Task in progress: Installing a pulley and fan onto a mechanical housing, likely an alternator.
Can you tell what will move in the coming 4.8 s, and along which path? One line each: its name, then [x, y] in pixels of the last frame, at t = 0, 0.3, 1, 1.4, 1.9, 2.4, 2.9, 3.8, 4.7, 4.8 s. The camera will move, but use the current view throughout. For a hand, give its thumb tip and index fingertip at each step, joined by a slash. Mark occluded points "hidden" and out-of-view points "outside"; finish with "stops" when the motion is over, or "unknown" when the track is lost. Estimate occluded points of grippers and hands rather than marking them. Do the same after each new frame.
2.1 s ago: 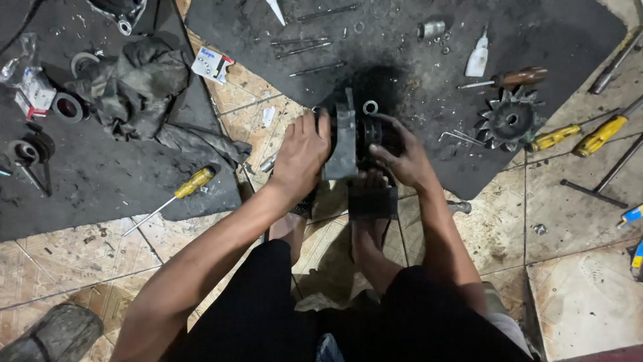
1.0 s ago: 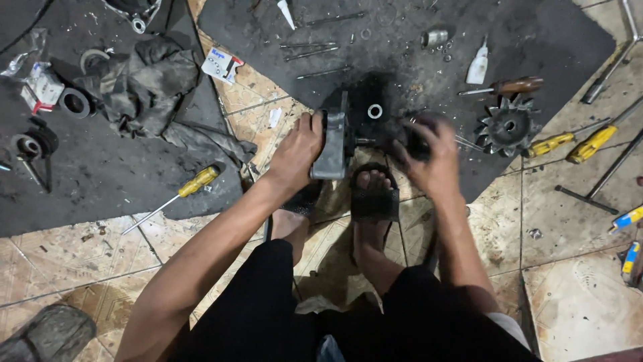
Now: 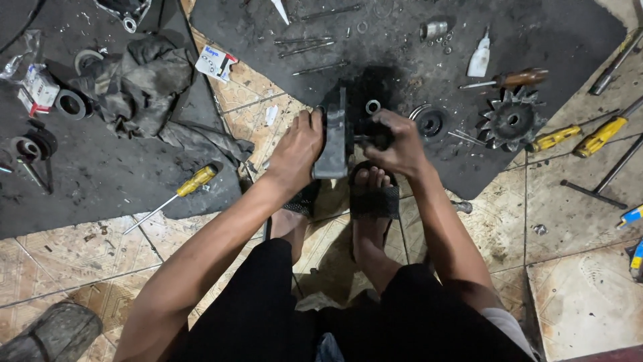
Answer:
black grooved pulley: [428, 122] [428, 122] [421, 137] [386, 135] [373, 137] [369, 136] stops
right hand: [360, 147]/[366, 128] [399, 132]/[403, 119] [407, 165]/[424, 123] [385, 159]/[393, 125] [371, 172]/[376, 132] [367, 163]/[370, 136] [367, 134]/[368, 137] [368, 166]/[366, 125] [362, 173]/[359, 122] [371, 161]/[368, 120]

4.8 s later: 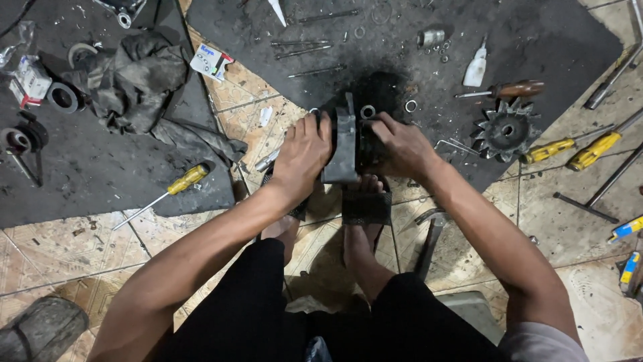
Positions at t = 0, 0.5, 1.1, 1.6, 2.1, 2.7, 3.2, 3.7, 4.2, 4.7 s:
gray metal alternator housing: [343, 141] [334, 141] [340, 142] [341, 138] [337, 143] [344, 146] [368, 188] outside outside outside
black grooved pulley: [370, 144] [364, 141] [370, 153] [369, 150] [371, 144] [384, 141] [417, 182] outside outside outside
left hand: [302, 157]/[321, 111] [292, 166]/[314, 112] [302, 158]/[323, 111] [303, 149]/[320, 110] [311, 189]/[334, 119] [355, 191]/[341, 108] [374, 254]/[392, 152] unknown
right hand: [372, 167]/[371, 125] [363, 177]/[359, 137] [368, 133]/[361, 139] [364, 124]/[353, 133] [356, 170]/[368, 127] [377, 144]/[385, 130] [409, 189]/[416, 152] outside outside outside

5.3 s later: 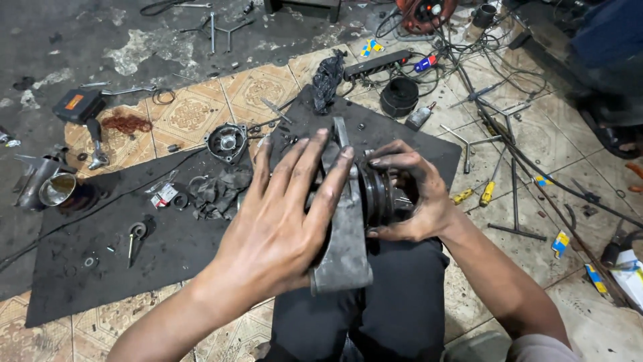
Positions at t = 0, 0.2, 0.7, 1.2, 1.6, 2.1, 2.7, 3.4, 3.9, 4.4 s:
gray metal alternator housing: [342, 221] [335, 215] [324, 223] [323, 222] [325, 226] [327, 228] [329, 229] [332, 233] [335, 236] [335, 240]
left hand: [318, 233]/[342, 150] [316, 244]/[332, 148] [313, 211]/[326, 155] [312, 210]/[321, 156] [318, 209]/[332, 161] [322, 213]/[337, 163] [324, 216]/[339, 170] [327, 219]/[344, 174] [326, 224]/[350, 178] [329, 231]/[350, 182]
right hand: [375, 228]/[378, 165] [365, 231]/[374, 171] [388, 172]/[411, 189] [367, 204]/[368, 210] [408, 137]/[366, 157] [378, 224]/[362, 182] [387, 237]/[369, 169] [392, 254]/[373, 157] [423, 165]/[437, 186] [377, 236]/[369, 178]

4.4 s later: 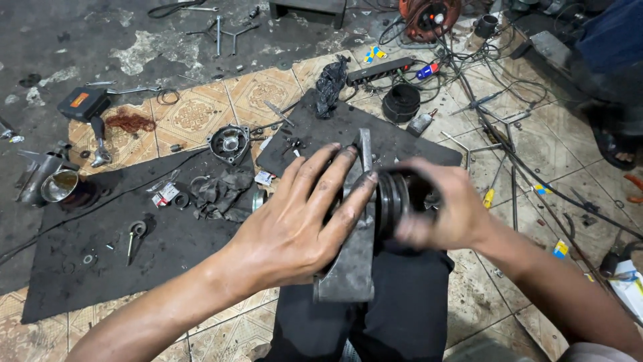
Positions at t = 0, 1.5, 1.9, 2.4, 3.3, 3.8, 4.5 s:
gray metal alternator housing: [350, 229] [349, 217] [345, 216] [345, 219] [348, 219] [349, 219] [344, 217]
left hand: [343, 222]/[367, 174] [338, 215]/[363, 161] [339, 210]/[361, 154] [337, 215]/[356, 162] [338, 212]/[359, 164] [346, 215]/[367, 170] [340, 209]/[358, 163]
right hand: [388, 232]/[382, 176] [420, 171]/[424, 191] [392, 216]/[384, 191] [392, 257]/[386, 173] [386, 229]/[384, 165] [396, 239]/[397, 180] [388, 224]/[384, 195]

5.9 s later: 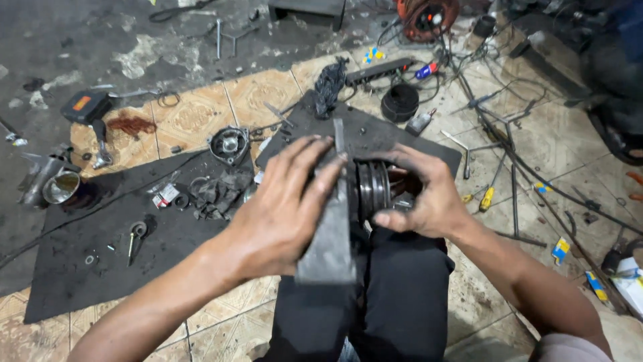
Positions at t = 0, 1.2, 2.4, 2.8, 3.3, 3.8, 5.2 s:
gray metal alternator housing: [331, 213] [316, 220] [316, 201] [311, 207] stops
black grooved pulley: [372, 190] [339, 237] [338, 205] [328, 203] [327, 209] stops
left hand: [330, 220]/[338, 155] [327, 223]/[320, 209] [331, 217]/[318, 186] [325, 226]/[308, 194] stops
right hand: [376, 219]/[369, 159] [339, 235]/[340, 237] [341, 202]/[345, 201] [338, 205]/[338, 204] [334, 213]/[337, 204] [334, 206]/[332, 204] [350, 200]/[351, 199]

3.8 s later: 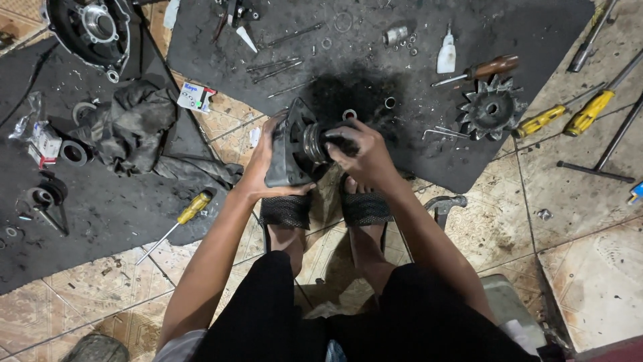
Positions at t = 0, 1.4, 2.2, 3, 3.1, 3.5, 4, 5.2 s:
toothed metal fan: [491, 108] [491, 108] [491, 108] [491, 108] [491, 108] [491, 108] [489, 108] [439, 128]
right hand: [328, 142]/[325, 132] [359, 129]/[362, 117] [360, 139]/[368, 113] [332, 152]/[330, 141] [333, 155]/[332, 143] [456, 89]/[473, 83] [484, 122]/[530, 94] [422, 122]/[465, 97]

